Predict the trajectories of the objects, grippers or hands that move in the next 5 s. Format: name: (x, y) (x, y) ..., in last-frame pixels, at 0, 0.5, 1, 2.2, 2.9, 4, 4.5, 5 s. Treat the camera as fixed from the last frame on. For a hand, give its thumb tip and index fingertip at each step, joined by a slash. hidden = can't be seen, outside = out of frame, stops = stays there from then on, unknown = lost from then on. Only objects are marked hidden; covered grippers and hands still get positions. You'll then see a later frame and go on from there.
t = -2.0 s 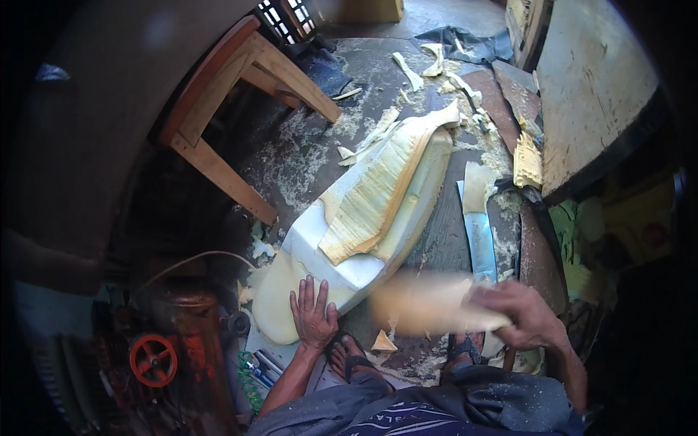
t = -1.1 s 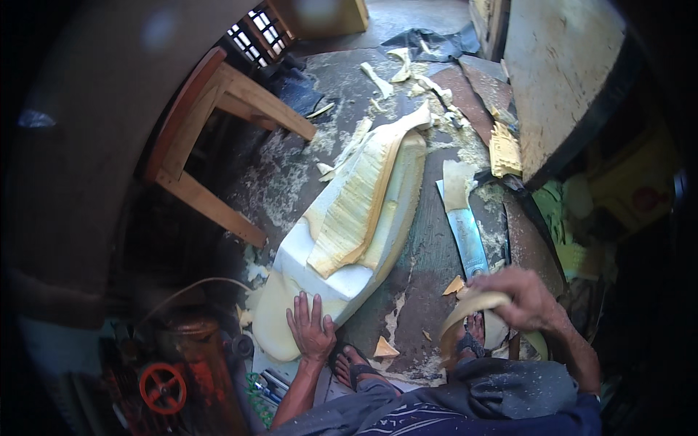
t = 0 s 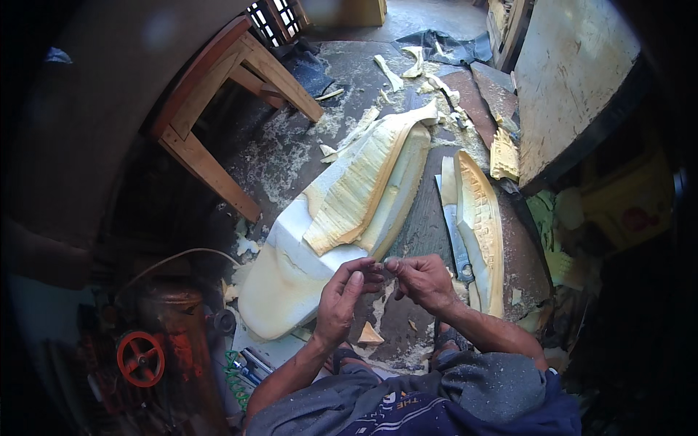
left hand: (358, 274)/(373, 261) (343, 239)/(356, 225) (328, 225)/(361, 239) (376, 243)/(369, 229) (371, 256)/(369, 262) (357, 258)/(362, 273) (344, 252)/(359, 270) (346, 256)/(351, 271)
right hand: (388, 266)/(388, 281) (396, 232)/(340, 235) (386, 274)/(340, 251) (385, 286)/(383, 269) (381, 316)/(379, 302) (376, 316)/(365, 295) (374, 309)/(364, 287) (373, 310)/(362, 293)

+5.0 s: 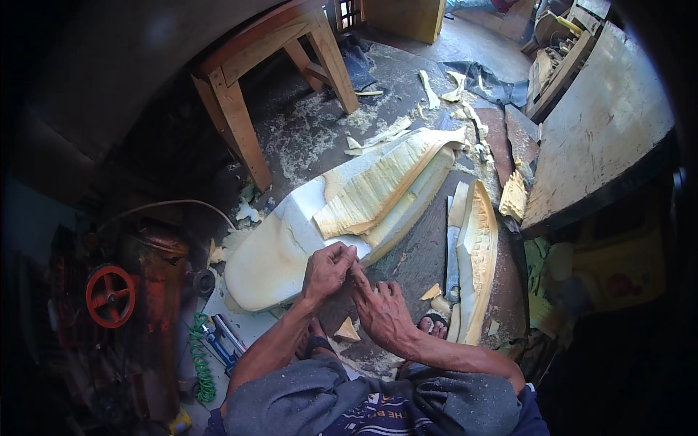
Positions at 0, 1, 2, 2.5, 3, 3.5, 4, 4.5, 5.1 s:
left hand: (354, 245)/(353, 261) (367, 269)/(373, 260) (374, 251)/(379, 278) (369, 227)/(410, 223) (442, 308)/(460, 272) (434, 260)/(430, 227) (428, 257)/(428, 230) (402, 245)/(414, 238) (396, 228)/(405, 248)
right hand: (363, 305)/(356, 286) (368, 305)/(358, 280) (355, 309)/(355, 280) (353, 290)/(340, 256) (456, 235)/(410, 218) (449, 232)/(411, 210) (445, 250)/(387, 210) (416, 243)/(375, 213) (412, 250)/(390, 215)

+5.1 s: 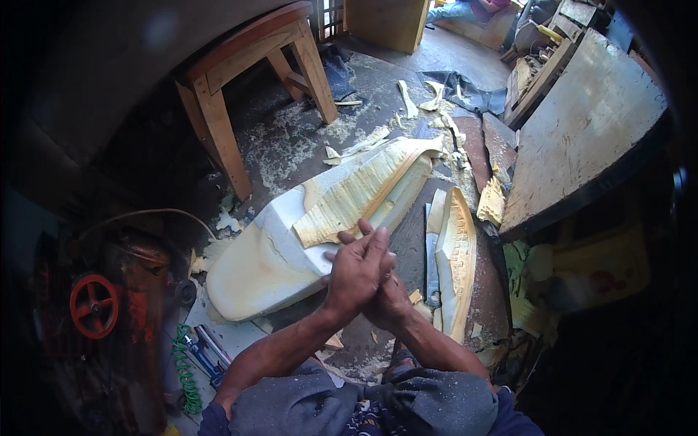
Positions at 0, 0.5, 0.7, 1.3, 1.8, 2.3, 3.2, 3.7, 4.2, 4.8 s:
thin ridged yellow foam sheet: (358, 190) (358, 190) (358, 190) (358, 190) (383, 208) (492, 303) (386, 229) stops
left hand: (376, 235)/(385, 254) (431, 344)/(457, 315) (408, 310)/(428, 287) (307, 218)/(306, 206) (341, 230)/(345, 215) (374, 240)/(370, 201) (371, 305)/(366, 277) (370, 305)/(363, 280) (376, 306)/(368, 283) (376, 302)/(369, 280)
right hand: (392, 255)/(369, 222) (441, 225)/(399, 223) (470, 244)/(411, 224) (306, 341)/(297, 325) (392, 249)/(386, 218) (545, 236)/(534, 202) (418, 190)/(407, 189) (421, 180)/(413, 180) (435, 178)/(427, 178) (423, 165)/(411, 173)

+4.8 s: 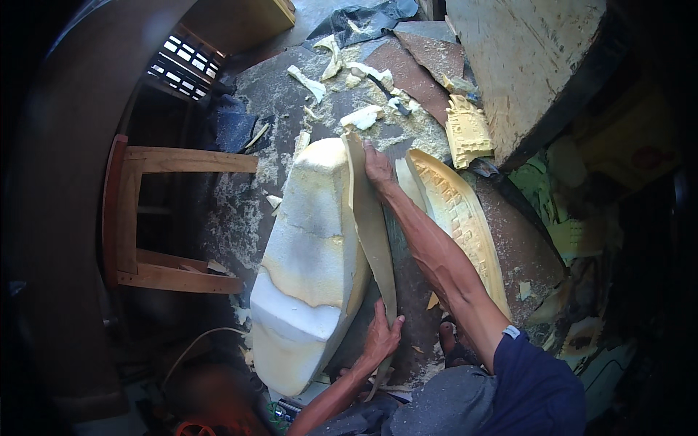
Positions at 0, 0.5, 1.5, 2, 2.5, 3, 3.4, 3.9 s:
thin ridged yellow foam sheet: (374, 233) (375, 235) (372, 293) (382, 304) (391, 307) (378, 296) (365, 273) (383, 268)
left hand: (400, 317)/(384, 298) (401, 319)/(384, 299) (372, 212)/(358, 194) (384, 235)/(394, 226) (409, 252)/(413, 248) (371, 212)/(366, 196) (327, 271)/(312, 246) (319, 325)/(293, 309)
right hand: (365, 141)/(364, 153) (368, 144)/(358, 158) (374, 212)/(366, 209) (386, 213)/(371, 211) (394, 219)/(378, 218) (384, 206)/(375, 209) (369, 185)/(364, 191) (380, 190)/(366, 205)

